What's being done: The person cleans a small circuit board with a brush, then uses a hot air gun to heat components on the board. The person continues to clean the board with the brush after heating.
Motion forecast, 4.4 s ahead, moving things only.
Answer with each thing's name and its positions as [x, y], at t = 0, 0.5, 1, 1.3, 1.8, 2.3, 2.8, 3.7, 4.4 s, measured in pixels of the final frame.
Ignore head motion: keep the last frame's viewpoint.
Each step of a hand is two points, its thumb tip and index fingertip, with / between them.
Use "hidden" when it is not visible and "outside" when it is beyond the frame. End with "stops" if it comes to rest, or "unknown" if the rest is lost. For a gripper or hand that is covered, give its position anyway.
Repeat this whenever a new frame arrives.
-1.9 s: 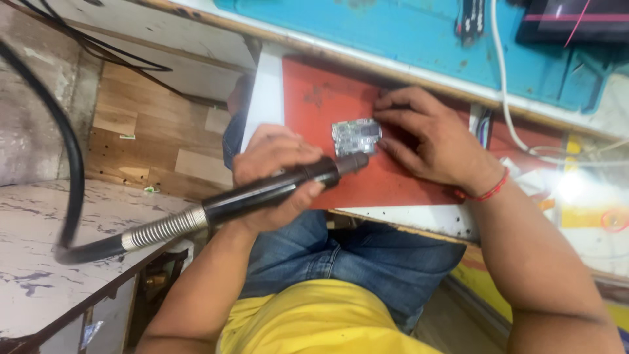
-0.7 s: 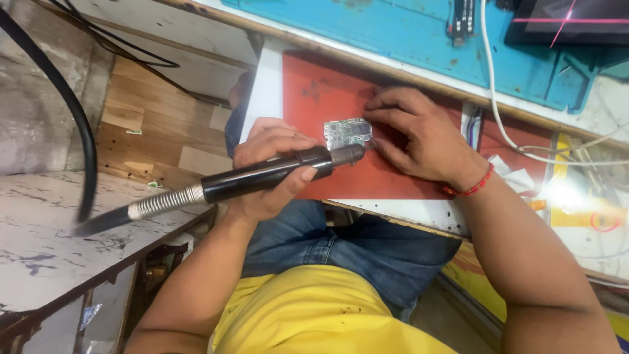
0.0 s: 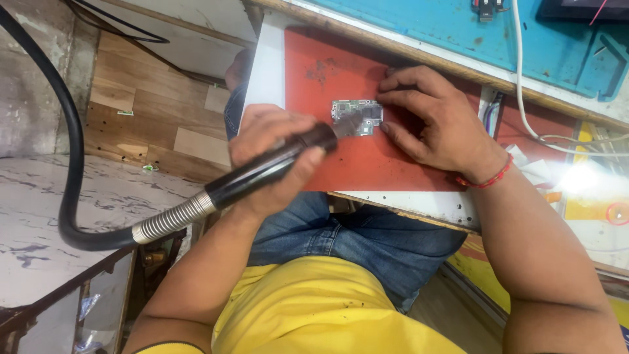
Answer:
black hot air gun: [275, 164] [268, 162] [279, 174] [275, 165] [262, 167] [265, 161] [255, 153] [256, 152] [264, 165]
small green circuit board: [357, 116] [357, 116] [357, 116] [363, 128] [350, 119] stops
left hand: [318, 148]/[305, 121] [320, 158]/[311, 133] [327, 166]/[316, 140] [324, 161]/[314, 133] [309, 159]/[304, 133] [312, 153]/[304, 123] [309, 156]/[300, 130] [312, 143]/[300, 116] [311, 158]/[300, 128]
right hand: [386, 126]/[380, 99] [390, 127]/[383, 97] [390, 129]/[382, 100] [391, 137]/[383, 107] [394, 140]/[385, 107] [392, 146]/[394, 99] [398, 144]/[396, 105] [382, 130]/[372, 95] [383, 125]/[373, 93]

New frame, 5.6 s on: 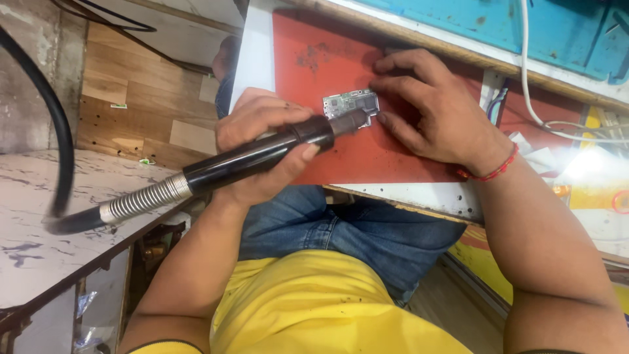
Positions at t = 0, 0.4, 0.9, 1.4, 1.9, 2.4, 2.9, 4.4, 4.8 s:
black hot air gun: [263, 154] [266, 153] [269, 167] [258, 158] [256, 146] [253, 143] [265, 155] [265, 159] [260, 149]
left hand: [311, 139]/[298, 112] [319, 150]/[307, 120] [315, 154]/[308, 128] [307, 146]/[296, 120] [310, 141]/[299, 115] [308, 140]/[295, 117] [319, 157]/[308, 126] [311, 146]/[301, 124] [314, 149]/[304, 120]

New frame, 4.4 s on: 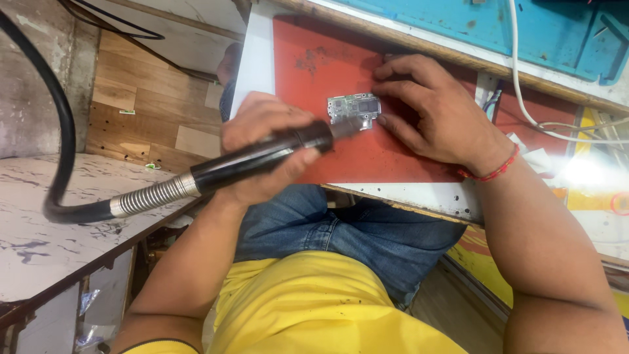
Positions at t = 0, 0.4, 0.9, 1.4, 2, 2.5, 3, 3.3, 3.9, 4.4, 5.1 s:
black hot air gun: [267, 154] [262, 144] [267, 157] [256, 143] [268, 153] [275, 156] [268, 151] [252, 146] [238, 168] [260, 169] [312, 163]
small green circuit board: [354, 110] [354, 110] [354, 110] [370, 106] [360, 108] [359, 114] stops
left hand: [311, 142]/[302, 121] [314, 145]/[305, 118] [313, 149]/[306, 123] [299, 131]/[288, 105] [314, 146]/[305, 120] [319, 146]/[312, 121] [312, 138]/[301, 114] [305, 141]/[293, 118] [281, 150]/[271, 125] [310, 165]/[297, 137] [322, 175]/[300, 123]
right hand: [386, 120]/[376, 88] [387, 118]/[378, 87] [391, 117]/[383, 89] [387, 126]/[380, 82] [387, 129]/[372, 89] [389, 124]/[377, 93] [386, 124]/[377, 92] [387, 120]/[380, 89] [389, 117]/[385, 89] [389, 117]/[385, 89] [353, 158]/[344, 104]

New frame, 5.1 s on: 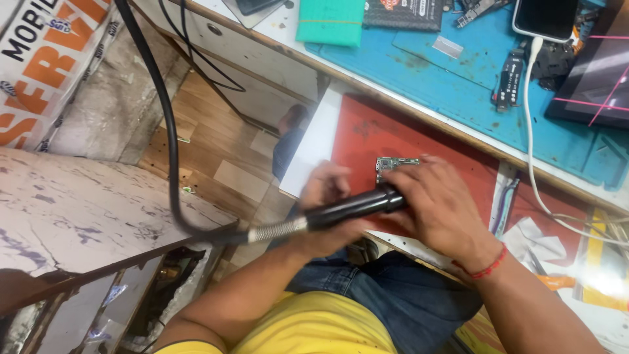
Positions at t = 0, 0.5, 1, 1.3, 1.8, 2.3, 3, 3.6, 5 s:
black hot air gun: [356, 207] [203, 4] hidden hidden hidden hidden hidden hidden hidden
small green circuit board: [397, 170] [397, 170] [397, 170] [401, 185] [387, 189] [388, 191] [391, 184] [397, 186] [389, 185]
purple toothbrush: [506, 206] [506, 206] [506, 206] [506, 206] [493, 215] [406, 248] [423, 215] [415, 217] [487, 246]
left hand: [363, 218]/[352, 176] [185, 21]/[199, 4] outside [392, 192]/[389, 153] [384, 208]/[382, 176] [382, 210]/[382, 176] [384, 211]/[387, 175] [385, 206]/[384, 195] [378, 204]/[379, 186]
right hand: [387, 212]/[388, 169] [415, 196]/[455, 153] [419, 198]/[435, 169] [520, 180]/[534, 178] [493, 228]/[504, 225] [455, 237]/[448, 222] [418, 221]/[423, 214] [415, 220]/[426, 209] [488, 245]/[493, 248]

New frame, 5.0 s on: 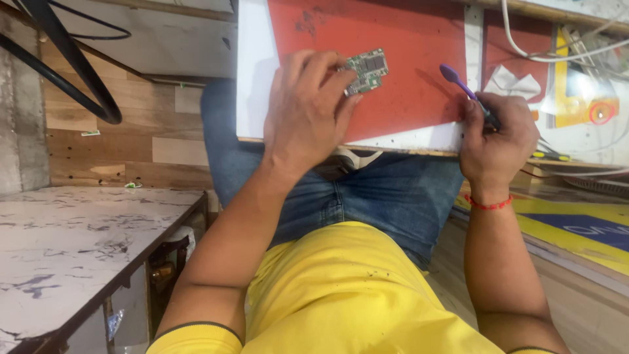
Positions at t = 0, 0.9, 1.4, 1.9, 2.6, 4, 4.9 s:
small green circuit board: [364, 72] [379, 53] [372, 81] [374, 76] [377, 69] [368, 60] [364, 65]
purple toothbrush: [476, 100] [542, 73] [487, 121] [487, 159] [493, 120] [391, 69] [374, 92]
left hand: [359, 100]/[354, 77] [362, 86]/[359, 71] [366, 93]/[353, 80] unknown
right hand: [473, 101]/[478, 102] [485, 91]/[494, 86] [493, 109]/[494, 103] [489, 111]/[490, 109] [481, 110]/[486, 110] [412, 84]/[387, 62] [411, 83]/[390, 64]

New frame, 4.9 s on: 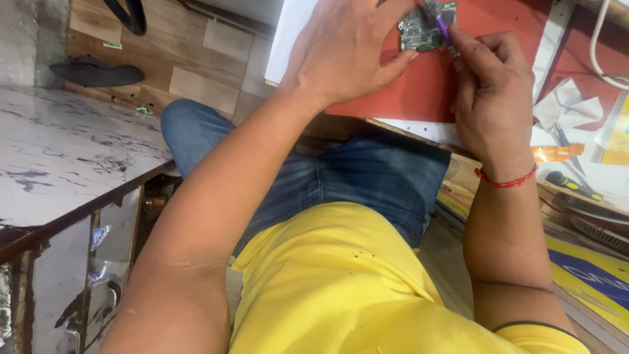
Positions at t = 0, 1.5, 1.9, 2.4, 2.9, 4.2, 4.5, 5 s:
small green circuit board: [428, 27] outside [442, 2] [439, 13] [456, 7] [442, 33] [440, 31] [439, 28]
purple toothbrush: [450, 42] [464, 6] [474, 1] [467, 3] [460, 38] [446, 50] [445, 25] [462, 32]
left hand: [411, 53]/outside [417, 38]/outside [415, 47]/outside [412, 49]/outside [429, 47]/outside [418, 67]/[409, 15] [413, 68]/[412, 13] [412, 65]/[411, 12]
right hand: [470, 64]/[455, 35] [470, 70]/[448, 16] [468, 70]/[451, 8] [468, 73]/[454, 15] [482, 79]/[469, 21] [469, 90]/[443, 38] [471, 91]/[442, 45] [476, 99]/[456, 46]

